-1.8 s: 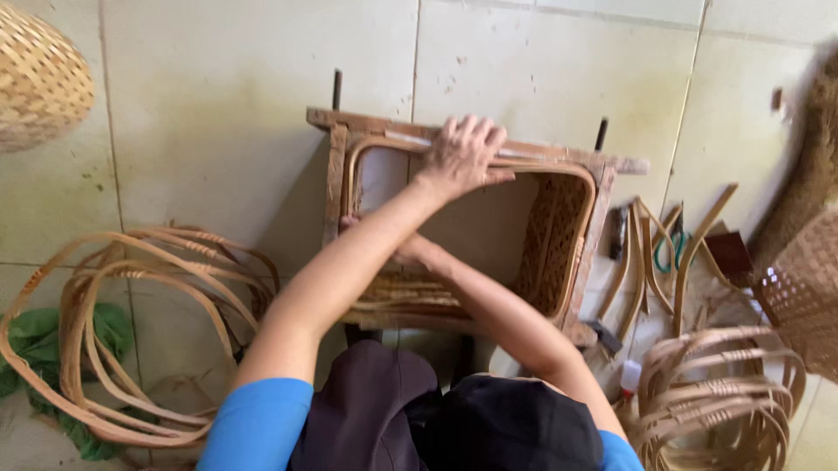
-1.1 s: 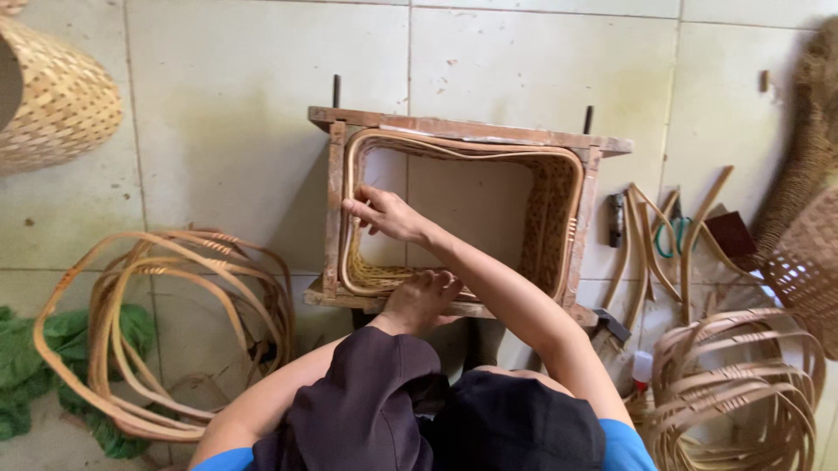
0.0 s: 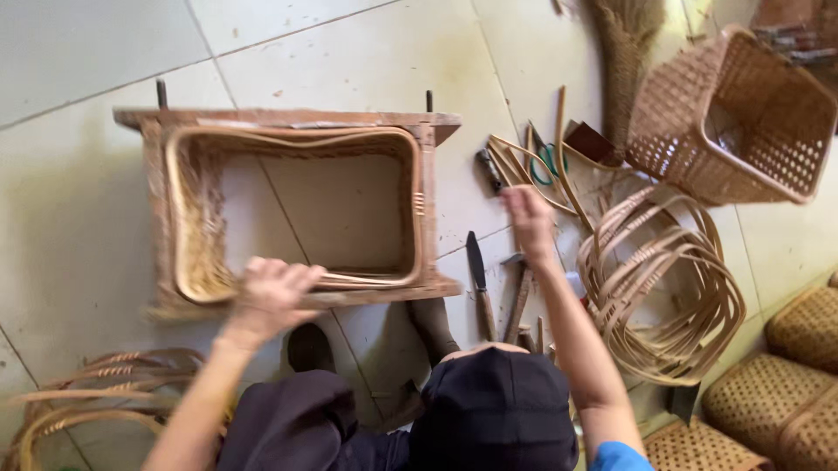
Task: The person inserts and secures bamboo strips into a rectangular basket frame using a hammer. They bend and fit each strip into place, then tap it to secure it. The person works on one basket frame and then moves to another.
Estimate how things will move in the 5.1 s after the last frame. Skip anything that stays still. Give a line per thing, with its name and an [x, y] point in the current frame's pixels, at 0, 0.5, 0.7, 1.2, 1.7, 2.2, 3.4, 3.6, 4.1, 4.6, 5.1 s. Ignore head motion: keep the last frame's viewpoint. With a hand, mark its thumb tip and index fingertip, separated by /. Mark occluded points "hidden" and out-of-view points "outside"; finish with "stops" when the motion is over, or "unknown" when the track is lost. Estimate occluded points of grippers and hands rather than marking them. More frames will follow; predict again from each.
wooden mold frame with woven basket: [295, 212] [288, 173] [288, 168] [333, 231] [314, 262] stops
long pale bamboo strip: [505, 177] [519, 180] [528, 187] [775, 221] [362, 232] [379, 219] [364, 232] [361, 223] [360, 207] [349, 214] [346, 221]
left hand: [317, 315]/[317, 268] [382, 276]/[366, 236] [415, 273]/[382, 243] [400, 346]/[385, 325] [427, 264]/[425, 251] [435, 265]/[437, 258] [401, 234]/[411, 241] [405, 239]/[412, 240] [401, 228]/[386, 226] [346, 194]/[346, 192] [336, 205]/[336, 192]
right hand: [509, 195]/[505, 193] [549, 223]/[554, 226] [546, 233]/[549, 218] [735, 85]/[698, 106] [293, 184]/[310, 183] [312, 157]/[332, 158] [283, 185]/[282, 174] [267, 190]/[276, 171] [488, 183]/[484, 169] [372, 226]/[371, 183] [542, 190]/[543, 178]

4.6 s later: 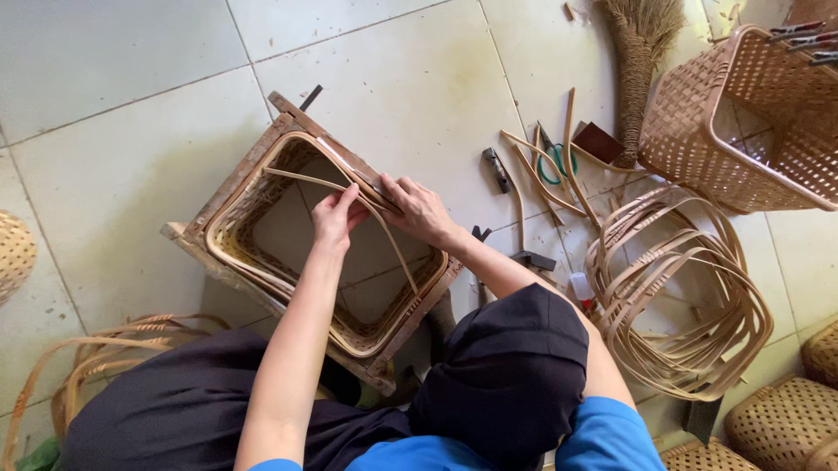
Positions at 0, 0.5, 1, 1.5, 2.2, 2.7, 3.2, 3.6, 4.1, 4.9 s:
wooden mold frame with woven basket: [321, 245] [321, 245] [321, 245] [321, 245] [321, 245] [321, 245] [321, 245] [321, 245] [334, 210] [338, 158]
long pale bamboo strip: [359, 199] [356, 205] [359, 201] [326, 125] stops
long curved bamboo strip: [568, 157] [568, 157] [561, 132] [348, 202] [368, 230] [358, 223] [353, 224] [336, 165] stops
left hand: [357, 181]/[358, 180] [346, 190]/[349, 180] [352, 182]/[356, 168] [387, 254]/[394, 241] [406, 274]/[407, 272] [392, 250]/[400, 253] [386, 242]/[392, 249] [344, 211]/[339, 205] outside [346, 259]/[343, 205]
right hand: [380, 211]/[379, 170] [549, 182]/[550, 169] [561, 168]/[563, 163] [345, 238]/[345, 220] [265, 146]/[291, 146] [267, 172]/[256, 152] [267, 186]/[263, 173] [377, 275]/[379, 276] [387, 351]/[363, 302] [621, 210]/[621, 182]

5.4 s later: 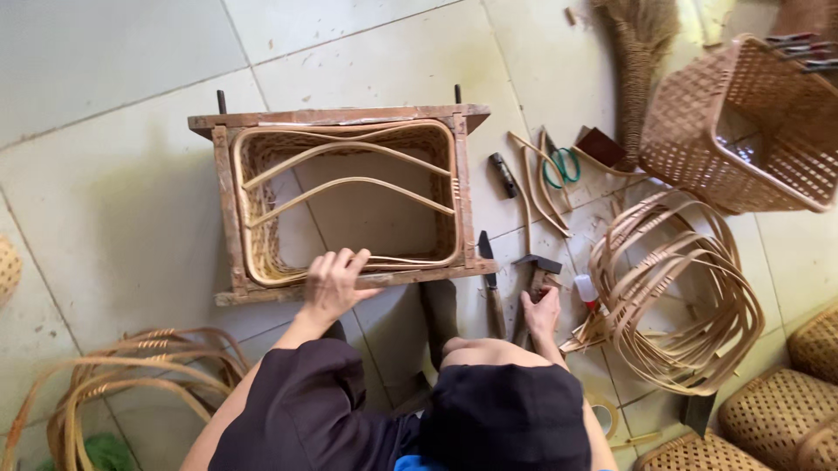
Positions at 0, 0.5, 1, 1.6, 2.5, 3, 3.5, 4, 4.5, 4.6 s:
wooden mold frame with woven basket: [347, 200] [348, 203] [348, 202] [351, 195] [356, 186] [357, 185] [362, 177] [354, 190] [344, 221] [341, 221]
hammer with wooden handle: [534, 298] [530, 259] [537, 277] [509, 185] [284, 123] [274, 147] [316, 247] [508, 173] [534, 280] [532, 276]
left hand: [378, 291]/[364, 251] [391, 290]/[374, 256] [393, 290]/[373, 260] [388, 287]/[375, 257] [393, 278]/[379, 245] [393, 276]/[377, 244] [396, 277]/[379, 241] [388, 286]/[376, 251] [403, 301]/[382, 277] [397, 280]/[392, 276]
right hand: [521, 286]/[541, 281] [513, 262]/[514, 240] [490, 275]/[459, 239] [501, 186]/[508, 154] [302, 131]/[275, 89] [290, 157]/[263, 120] [317, 254]/[263, 239] [512, 178]/[515, 163] [526, 270]/[544, 263] [526, 255]/[546, 244]

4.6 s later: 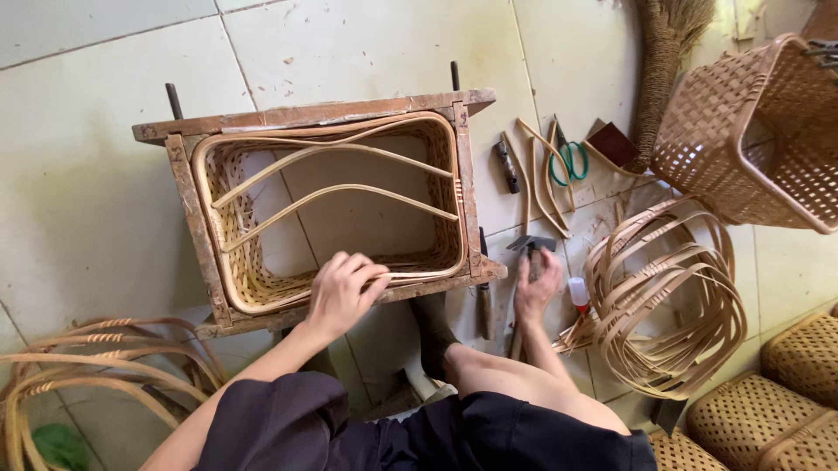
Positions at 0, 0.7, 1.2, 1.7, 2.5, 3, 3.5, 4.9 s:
hammer with wooden handle: [529, 281] [512, 294] stops
short bamboo strip: [526, 190] [526, 190] [546, 160] [606, 164] [422, 213] [426, 201] [426, 200] [413, 218]
left hand: [387, 280]/[380, 273] [393, 307]/[387, 272] [391, 301]/[380, 270] [390, 302]/[384, 272] [395, 301]/[383, 275] [351, 154]/[346, 147] [351, 135]/[346, 137] [349, 129]/[341, 118]
right hand: [524, 255]/[545, 246] [465, 261]/[455, 259] [539, 186]/[542, 187] [638, 149]/[637, 148] [416, 117]/[412, 127] [401, 123]/[402, 129] [394, 118]/[403, 130] [389, 129]/[396, 117]

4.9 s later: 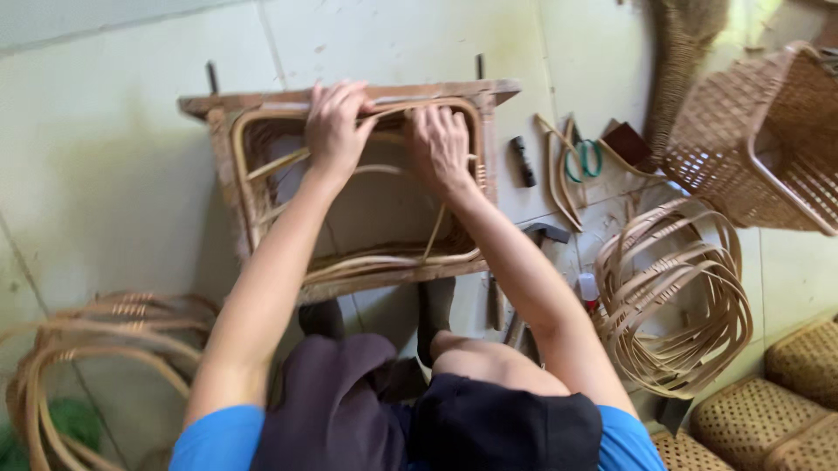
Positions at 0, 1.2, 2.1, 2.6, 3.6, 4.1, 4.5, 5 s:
short bamboo strip: [550, 183] [426, 201] [420, 195] [419, 192] [403, 184] stops
left hand: [374, 119]/[368, 107] [380, 291]/[371, 264] [366, 115]/[366, 97] [364, 102]/[365, 93] [326, 119]/[323, 107] [323, 117]/[322, 113] [323, 112]/[321, 111] [352, 297]/[335, 257]
right hand: [412, 120]/[419, 109] [432, 94]/[422, 99] [404, 130]/[407, 122] [392, 133]/[395, 118] [345, 120]/[327, 69] [348, 123]/[330, 76] [343, 117]/[328, 77] [370, 293]/[353, 259]

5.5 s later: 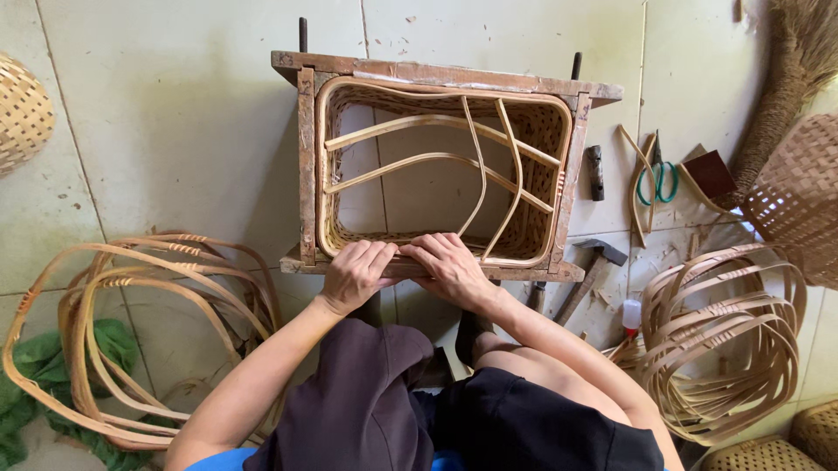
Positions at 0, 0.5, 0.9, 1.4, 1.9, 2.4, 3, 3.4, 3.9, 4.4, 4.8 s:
wooden mold frame with woven basket: [441, 170] [435, 178] [406, 185] [410, 189] [426, 186] [443, 181] [443, 178] [444, 176] [449, 175] [443, 180] [433, 191]
short bamboo strip: [648, 167] [648, 167] [648, 167] [641, 159] [551, 179] [460, 199] [463, 192] [465, 191] [460, 193] [452, 193] [452, 193]
left hand: [396, 279]/[392, 243] [395, 279]/[389, 252] [388, 286]/[378, 260] [395, 299]/[389, 269] [402, 290]/[399, 259] [421, 287]/[408, 259] [422, 112]/[423, 90] [423, 99]/[422, 91] [426, 95]/[423, 90] [393, 98]/[392, 94] [379, 98]/[390, 98]
right hand: [416, 281]/[403, 250] [415, 284]/[401, 251] outside [682, 111]/[666, 112] [669, 91]/[662, 83] [467, 99]/[458, 104] [451, 115]/[454, 112] [447, 126]/[452, 120] [441, 127]/[444, 118] [424, 106]/[422, 67] [422, 106]/[417, 76]

